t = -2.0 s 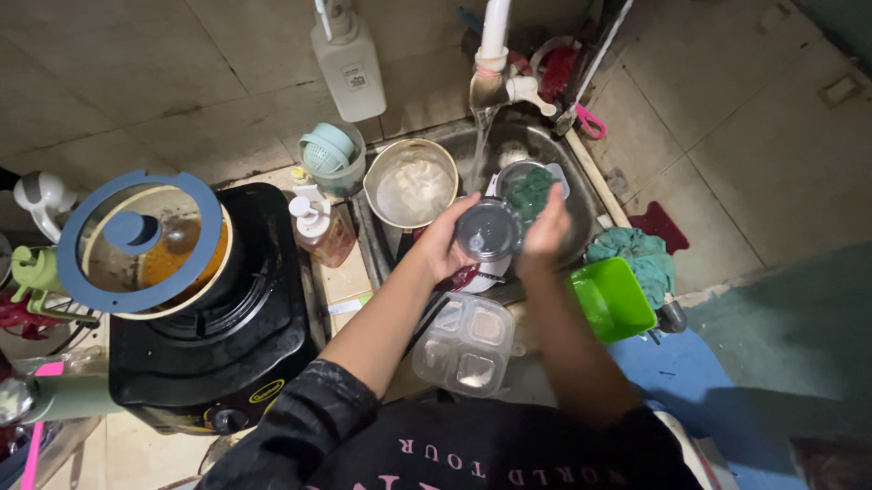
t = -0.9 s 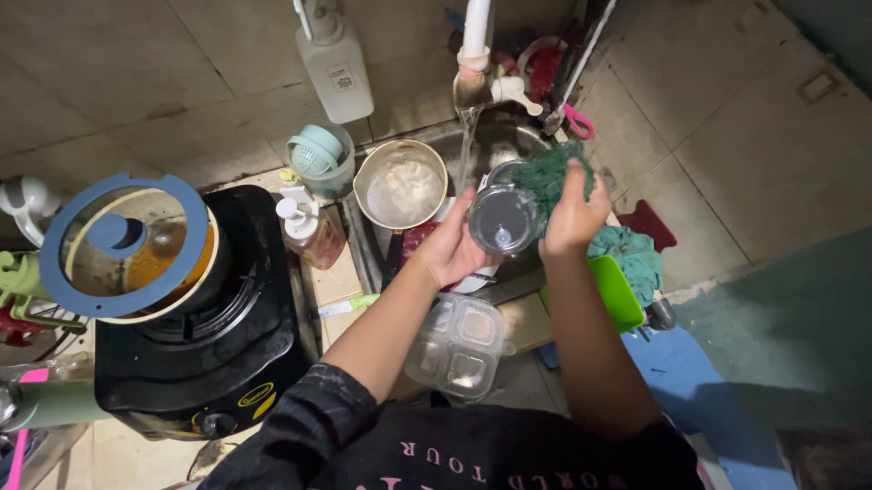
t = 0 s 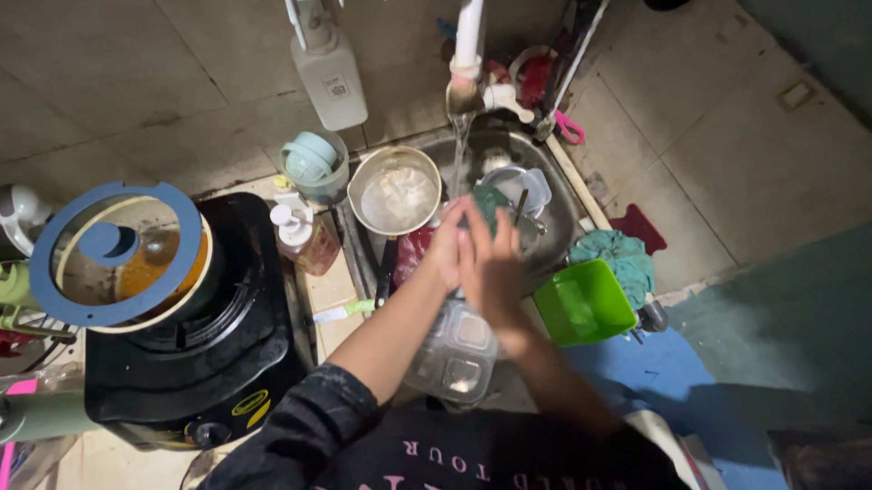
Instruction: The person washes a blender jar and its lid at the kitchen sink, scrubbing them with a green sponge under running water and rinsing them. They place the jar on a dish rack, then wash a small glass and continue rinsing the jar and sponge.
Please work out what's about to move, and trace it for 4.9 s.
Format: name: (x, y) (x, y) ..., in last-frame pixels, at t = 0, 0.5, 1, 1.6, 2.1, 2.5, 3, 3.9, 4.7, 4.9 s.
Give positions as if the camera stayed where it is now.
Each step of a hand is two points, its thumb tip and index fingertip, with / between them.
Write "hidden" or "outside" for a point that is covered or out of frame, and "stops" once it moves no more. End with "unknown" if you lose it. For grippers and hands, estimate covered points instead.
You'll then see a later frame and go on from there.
round dark translucent blender lid: (466, 222) (481, 229) (475, 235) (487, 229) (485, 249) (483, 242) (463, 216) (454, 212) (474, 247) (468, 225)
green mesh scrubbing sponge: (490, 206) (518, 195) (486, 219) (516, 208) (496, 241) (501, 231) (497, 220) (518, 230) (487, 248) (533, 229)
left hand: (462, 196)/(467, 193) (476, 197)/(470, 200) (469, 201)/(465, 207) (484, 214)/(488, 211) (484, 210)/(475, 222) (480, 204)/(494, 221) (453, 195)/(448, 192) (430, 188)/(459, 193) (462, 211)/(484, 232) (448, 200)/(478, 218)
right hand: (464, 235)/(474, 200) (560, 160)/(535, 155) (485, 194)/(495, 196) (515, 205)/(522, 199) (498, 210)/(498, 210) (506, 200)/(503, 200) (490, 213)/(506, 208) (523, 216)/(538, 201) (492, 253)/(487, 232) (542, 224)/(558, 204)

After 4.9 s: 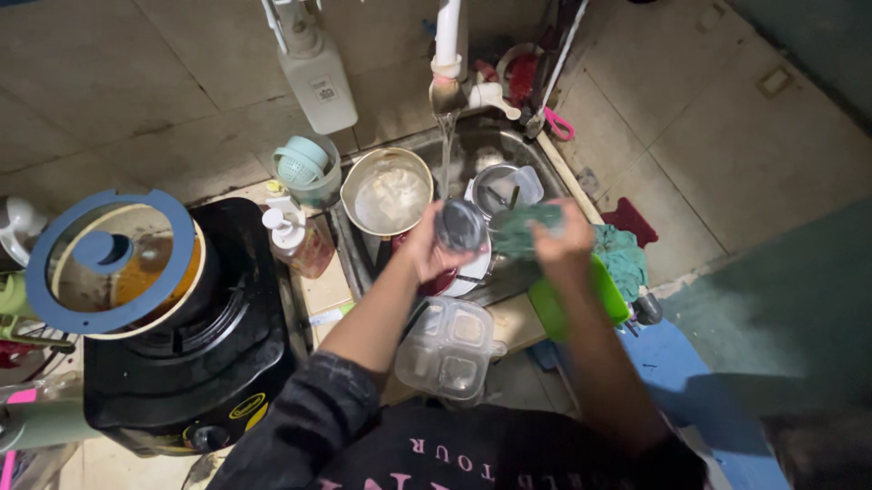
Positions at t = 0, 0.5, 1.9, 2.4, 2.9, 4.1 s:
round dark translucent blender lid: (461, 227) (457, 206) (434, 190) (437, 195) (438, 182) (463, 188)
green mesh scrubbing sponge: (525, 229) (568, 298) stops
left hand: (440, 203)/(471, 220) (443, 175)/(461, 190) (416, 169)/(447, 180) (430, 184)/(447, 180) (444, 172)/(413, 166) (468, 213)/(471, 198)
right hand: (533, 224)/(548, 204) (542, 236)/(544, 233) (427, 192)/(438, 173) (449, 175)/(457, 162) (467, 165)/(448, 179) (488, 179)/(461, 178)

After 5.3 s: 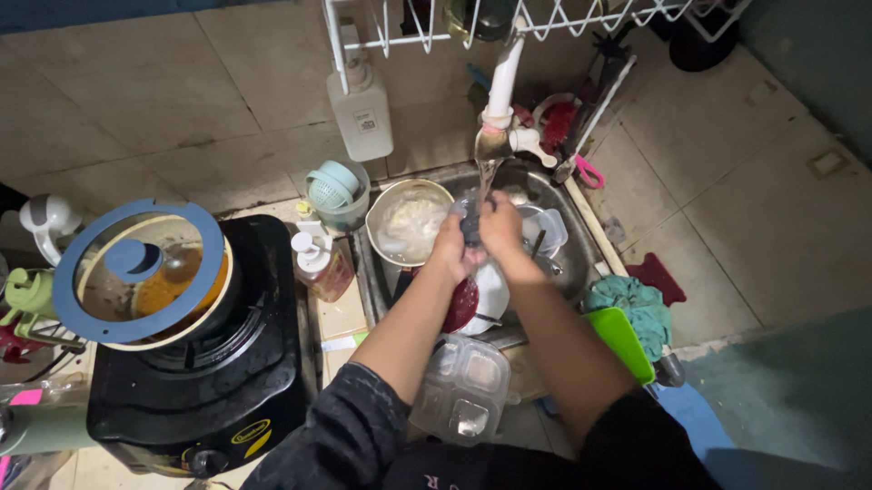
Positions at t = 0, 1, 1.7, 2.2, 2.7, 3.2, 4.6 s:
round dark translucent blender lid: (471, 222) (456, 262) (428, 262) (444, 282) outside (393, 18) hidden
left hand: (458, 208)/(477, 212) (437, 229)/(459, 251) (417, 234)/(416, 246) (406, 275)/(402, 273) (394, 138)/(351, 71) (398, 135)/(349, 56) outside
right hand: (484, 201)/(492, 189) (469, 266)/(471, 231) (414, 289)/(435, 238) (419, 295)/(474, 254) outside outside outside

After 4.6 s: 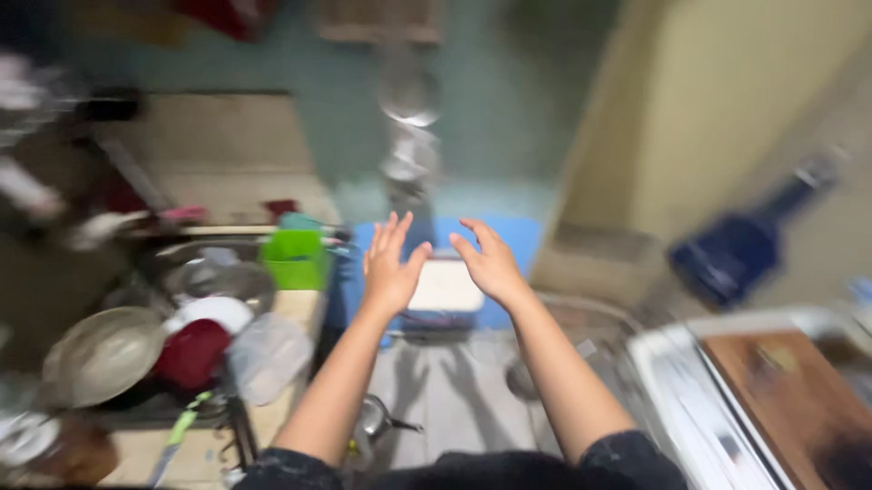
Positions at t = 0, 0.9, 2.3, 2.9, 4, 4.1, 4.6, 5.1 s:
black cylindrical blender base: (842, 460) (842, 460) outside outside outside outside outside hidden
clear glass blender jar: hidden outside outside outside outside outside (705, 278) (320, 293)
left hand: (429, 249)/(408, 214) outside outside outside outside outside (704, 319)/(686, 234) (353, 316)/(288, 273)
right hand: (454, 239)/(463, 222) outside outside outside outside outside (696, 308)/(723, 304) (340, 317)/(350, 304)

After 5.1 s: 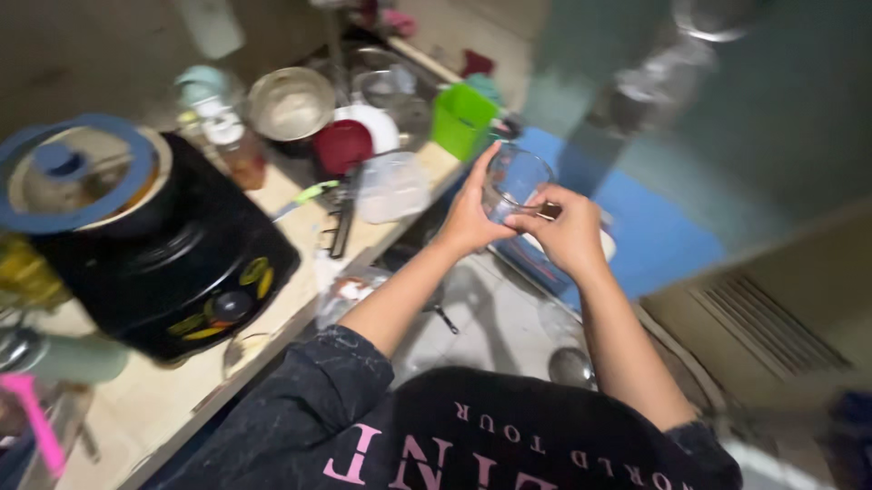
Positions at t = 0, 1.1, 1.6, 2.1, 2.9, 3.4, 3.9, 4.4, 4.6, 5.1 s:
green mesh scrubbing sponge: hidden (470, 132) (465, 130) (389, 26) (333, 79) (316, 87) (317, 82) (325, 91) (319, 82) (332, 89)
clear glass blender jar: (515, 186) (348, 58) (367, 80) (374, 39) (332, 60) (316, 76) (318, 64) (319, 52) (325, 64) (332, 95)
left hand: (523, 228)/(494, 143) (356, 50)/(325, 53) (365, 53)/(370, 81) (386, 60)/(362, 23) (334, 88)/(317, 44) (287, 58)/(316, 71) (301, 45)/(290, 62) (331, 69)/(295, 35) (323, 53)/(301, 54) (333, 97)/(338, 111)
right hand: (511, 221)/(528, 215) (454, 124)/(454, 122) (452, 122)/(449, 120) (383, 23)/(373, 19) (333, 77)/(320, 76) (322, 85)/(312, 82) (316, 62)/(307, 76) (317, 71)/(310, 87) (324, 83)/(309, 88) (331, 87)/(316, 89)

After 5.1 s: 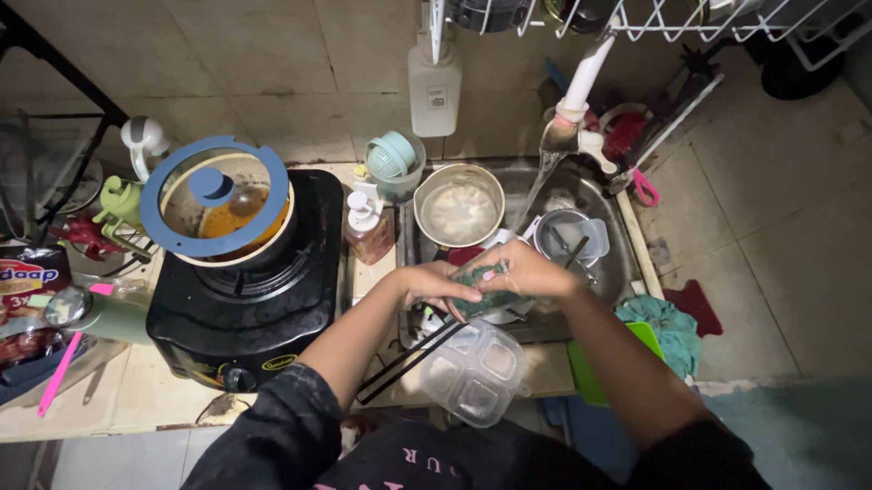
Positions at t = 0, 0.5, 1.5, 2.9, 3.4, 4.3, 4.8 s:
green mesh scrubbing sponge: (484, 287) (533, 255) (513, 251) (554, 260) (598, 287) (631, 281) (617, 361)
clear glass blender jar: (482, 284) (503, 266) (507, 261) (523, 269) (576, 268) (573, 288) (543, 216)
left hand: (477, 298)/(479, 295) (486, 260)/(507, 272) (514, 289)/(492, 229) (505, 239)/(524, 243) (560, 250)/(578, 249) (554, 268)/(565, 270) (553, 206)/(542, 211)
right hand: (482, 287)/(468, 273) (521, 241)/(511, 229) (502, 223)/(501, 225) (571, 239)/(555, 233) (630, 282)/(613, 259) (619, 263)/(620, 279) (661, 300)/(661, 311)

